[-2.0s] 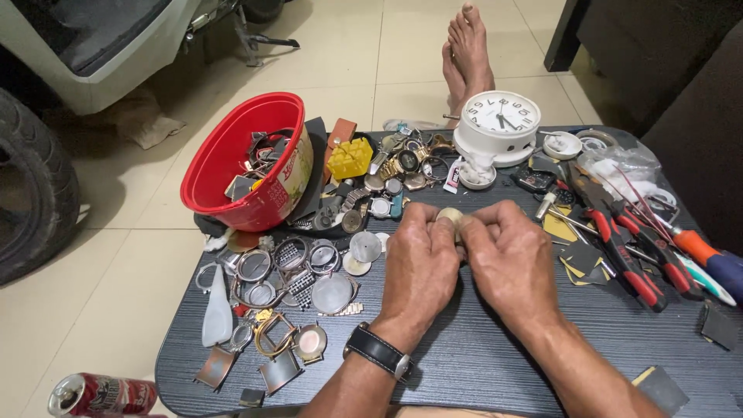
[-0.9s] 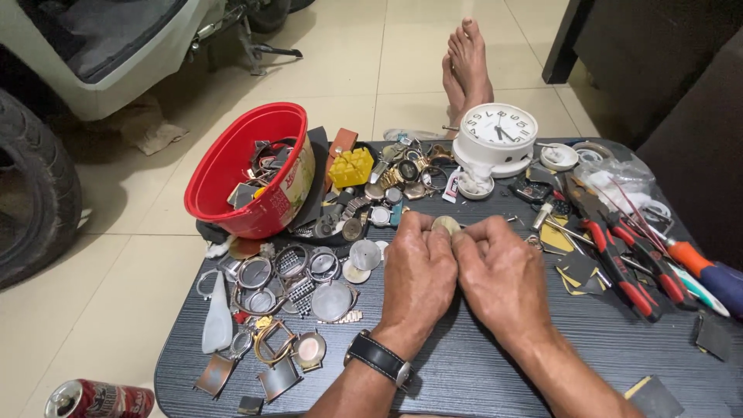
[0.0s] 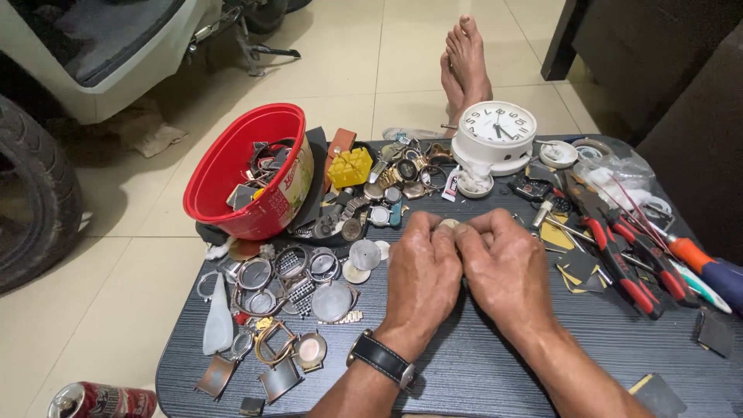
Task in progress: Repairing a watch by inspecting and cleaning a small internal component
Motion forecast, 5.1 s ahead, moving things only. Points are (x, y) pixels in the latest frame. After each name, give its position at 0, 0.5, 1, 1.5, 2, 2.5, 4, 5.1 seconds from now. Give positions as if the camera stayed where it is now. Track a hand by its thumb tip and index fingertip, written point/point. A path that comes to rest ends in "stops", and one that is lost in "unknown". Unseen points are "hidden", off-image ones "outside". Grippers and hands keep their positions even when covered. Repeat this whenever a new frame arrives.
right hand: (459, 233)/(460, 236) (465, 236)/(461, 238) (467, 233)/(465, 232) (471, 239)/(470, 232) (472, 239)/(469, 239) (466, 245)/(461, 245) stops

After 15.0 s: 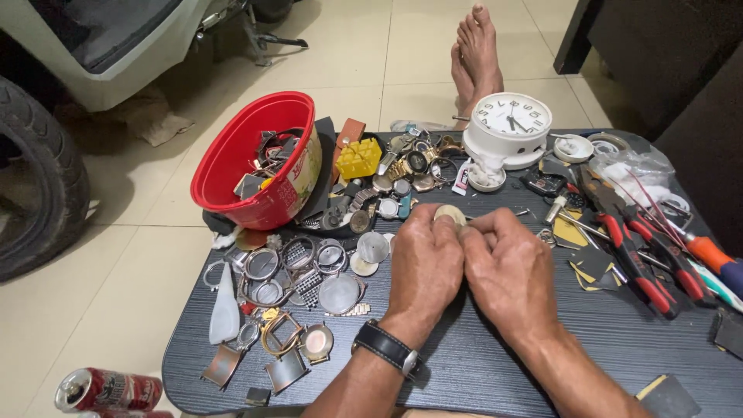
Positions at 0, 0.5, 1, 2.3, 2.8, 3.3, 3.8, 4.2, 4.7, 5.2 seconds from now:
right hand: (469, 236)/(466, 237) (473, 242)/(467, 243) (470, 243)/(468, 248) (474, 238)/(474, 244) (473, 237)/(475, 248) (474, 238)/(474, 244) (482, 231)/(483, 234) (479, 234)/(475, 236) stops

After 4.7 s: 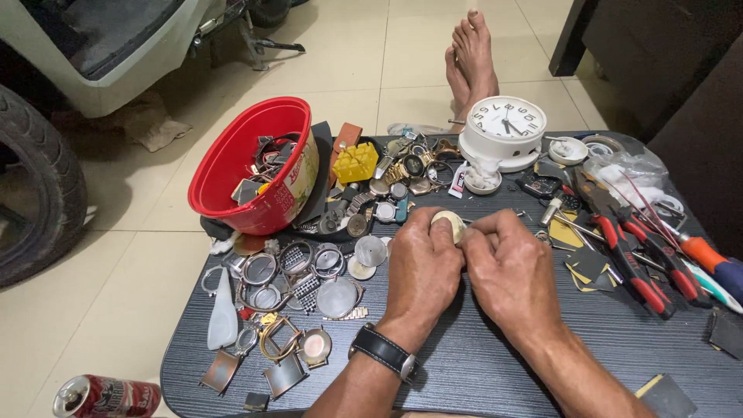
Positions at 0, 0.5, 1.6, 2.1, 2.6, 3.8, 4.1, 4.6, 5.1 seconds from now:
left hand: (443, 225)/(447, 216) (444, 226)/(447, 218) (442, 223)/(452, 218) (441, 224)/(455, 219) (446, 227)/(457, 221) (453, 235)/(461, 235) (450, 239)/(454, 226) (444, 223)/(448, 223) (434, 223)/(441, 219)

